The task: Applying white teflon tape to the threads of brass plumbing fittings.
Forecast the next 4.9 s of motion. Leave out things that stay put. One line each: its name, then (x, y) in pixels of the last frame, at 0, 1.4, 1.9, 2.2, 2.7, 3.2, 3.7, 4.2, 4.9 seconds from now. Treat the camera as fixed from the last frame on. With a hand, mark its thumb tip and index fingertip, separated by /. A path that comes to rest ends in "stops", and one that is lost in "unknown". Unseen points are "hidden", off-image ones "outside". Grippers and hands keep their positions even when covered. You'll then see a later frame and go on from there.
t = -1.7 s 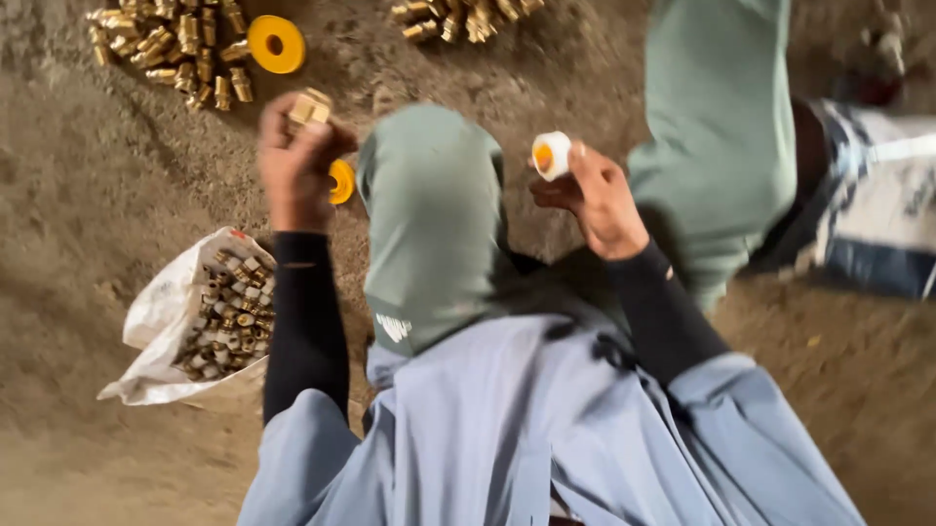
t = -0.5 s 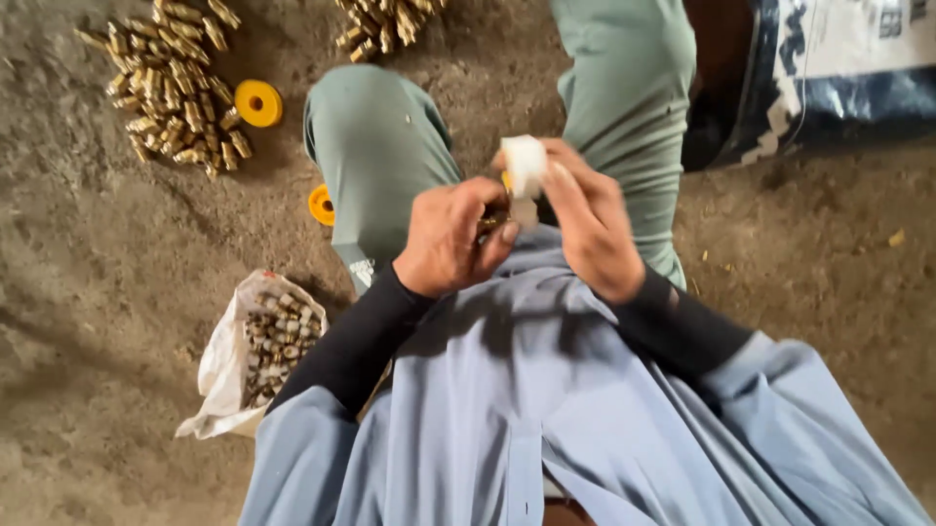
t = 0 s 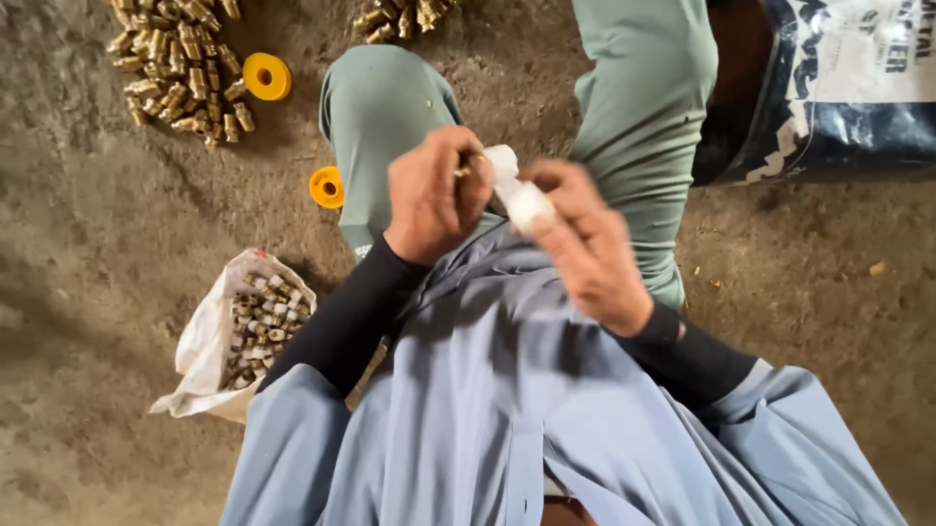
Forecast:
white teflon tape roll: (529, 209) (511, 107) (472, 143) (451, 155) (455, 135) (489, 171) (506, 246) (524, 217) (496, 210)
brass threaded fitting: (484, 165) (297, 178) hidden hidden hidden hidden hidden hidden hidden
brass threaded fitting: hidden hidden hidden hidden (278, 134) (471, 200) (472, 213) (499, 265) (493, 244)
left hand: (483, 175)/(473, 161) (312, 194)/(304, 188) (337, 218)/(325, 213) unknown
right hand: (539, 214)/(522, 204) (519, 121)/(525, 121) (476, 149)/(484, 147) (454, 166)/(459, 160) (461, 134)/(456, 149) (493, 219)/(490, 200) (525, 251)/(512, 249) (541, 240)/(510, 231) (523, 235)/(500, 226)

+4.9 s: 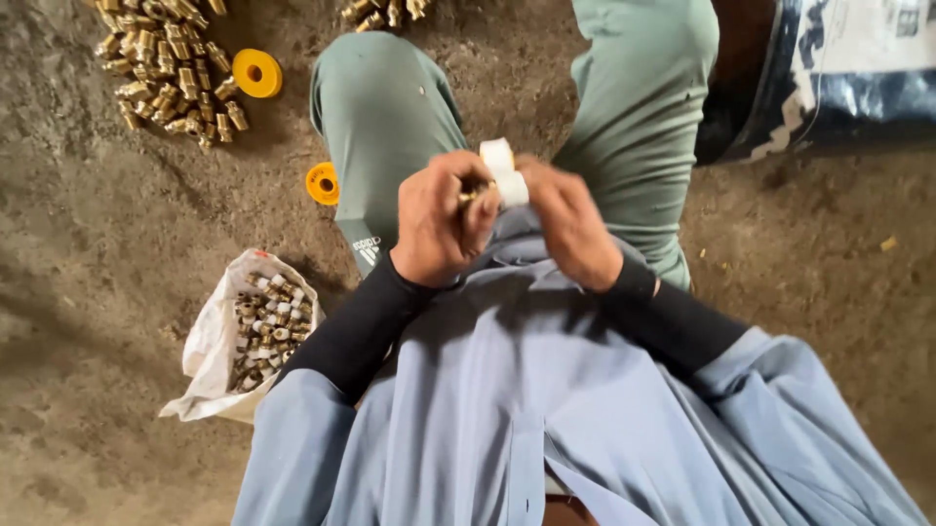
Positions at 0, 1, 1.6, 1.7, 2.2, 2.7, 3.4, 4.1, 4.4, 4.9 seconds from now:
white teflon tape roll: (497, 158) (507, 87) (417, 114) (410, 108) (427, 107) (425, 112) (468, 196) (463, 236) (475, 237) (472, 192)
brass threaded fitting: (494, 191) (277, 290) hidden hidden hidden hidden hidden hidden hidden hidden
brass threaded fitting: hidden hidden hidden hidden (371, 115) (321, 113) (430, 158) (435, 200) (445, 214) (451, 230)
left hand: (500, 189)/(483, 171) (291, 272)/(290, 285) (348, 66)/(347, 69) (354, 67)/(350, 65) (374, 127)/(352, 111) (317, 115)/(329, 112) (451, 179)/(436, 132) (449, 203)/(433, 189) (454, 210)/(437, 200) (460, 222)/(446, 214)
right hand: (527, 185)/(501, 176) (507, 91)/(514, 102) (421, 121)/(420, 113) (415, 115)/(412, 108) (429, 116)/(432, 110) (429, 117)/(431, 119) (470, 205)/(461, 194) (502, 252)/(492, 219) (516, 235)/(502, 219) (500, 214)/(471, 214)

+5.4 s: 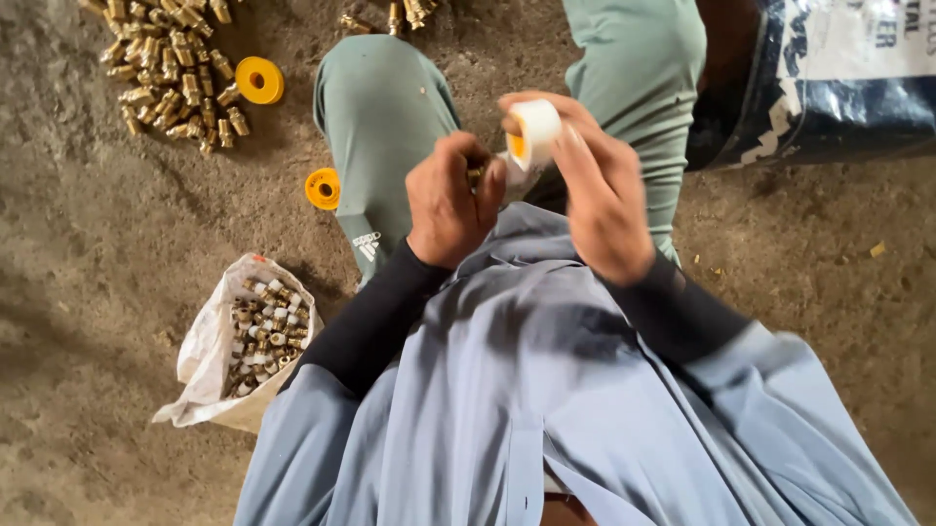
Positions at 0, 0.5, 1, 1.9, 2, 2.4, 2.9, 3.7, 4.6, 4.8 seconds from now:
white teflon tape roll: (532, 131) (509, 122) (490, 76) (459, 140) (452, 135) (457, 128) (493, 165) (491, 215) (508, 219) (506, 203)
brass threaded fitting: (490, 174) (500, 170) (390, 213) hidden hidden hidden hidden hidden hidden hidden
brass threaded fitting: hidden hidden hidden hidden hidden (305, 141) (483, 200) (484, 255) (483, 248) (489, 235)
left hand: (495, 154)/(475, 148) (506, 190)/(503, 140) (403, 233)/(376, 208) (359, 98)/(353, 75) unknown
right hand: (551, 150)/(516, 136) (518, 147)/(515, 134) (497, 91)/(502, 86) (458, 146)/(461, 142) (452, 145)/(454, 142) (463, 126)/(459, 140) (495, 201)/(493, 180) (530, 254)/(514, 244) (529, 240)/(505, 238) (519, 248)/(507, 230)

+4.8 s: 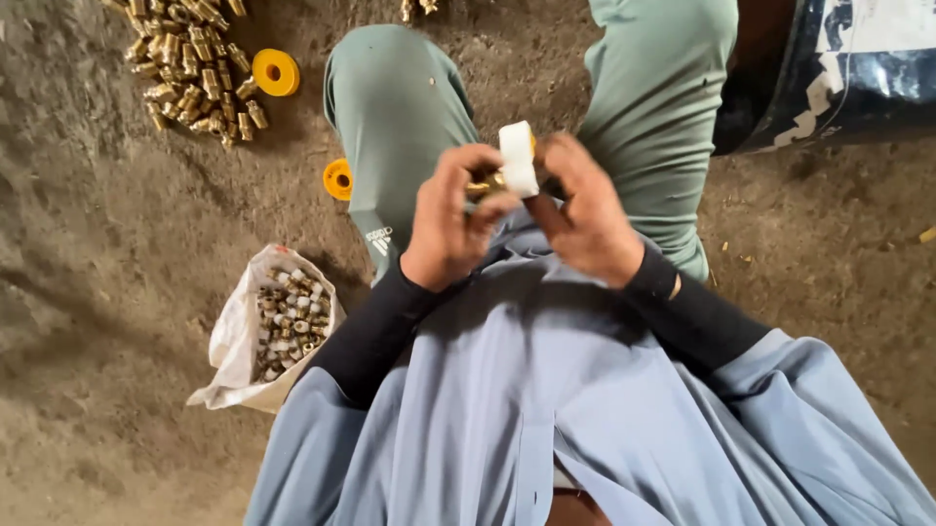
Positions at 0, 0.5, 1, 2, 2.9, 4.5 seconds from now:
white teflon tape roll: (516, 146) (532, 80) (500, 94) (456, 119) (491, 217) (474, 153)
brass threaded fitting: (500, 181) (552, 276) (298, 303) hidden hidden hidden
brass threaded fitting: hidden hidden hidden (249, 119) (455, 177) (468, 200)
left hand: (509, 195)/(493, 159) (489, 232)/(477, 194) (313, 304)/(306, 314) (250, 130)/(261, 111) (484, 213)/(462, 178) (475, 218)/(469, 173)
right hand: (535, 194)/(519, 175) (536, 90)/(540, 85) (499, 104)/(507, 109) (468, 120)/(458, 131) (509, 211)/(491, 208) (490, 178)/(488, 170)

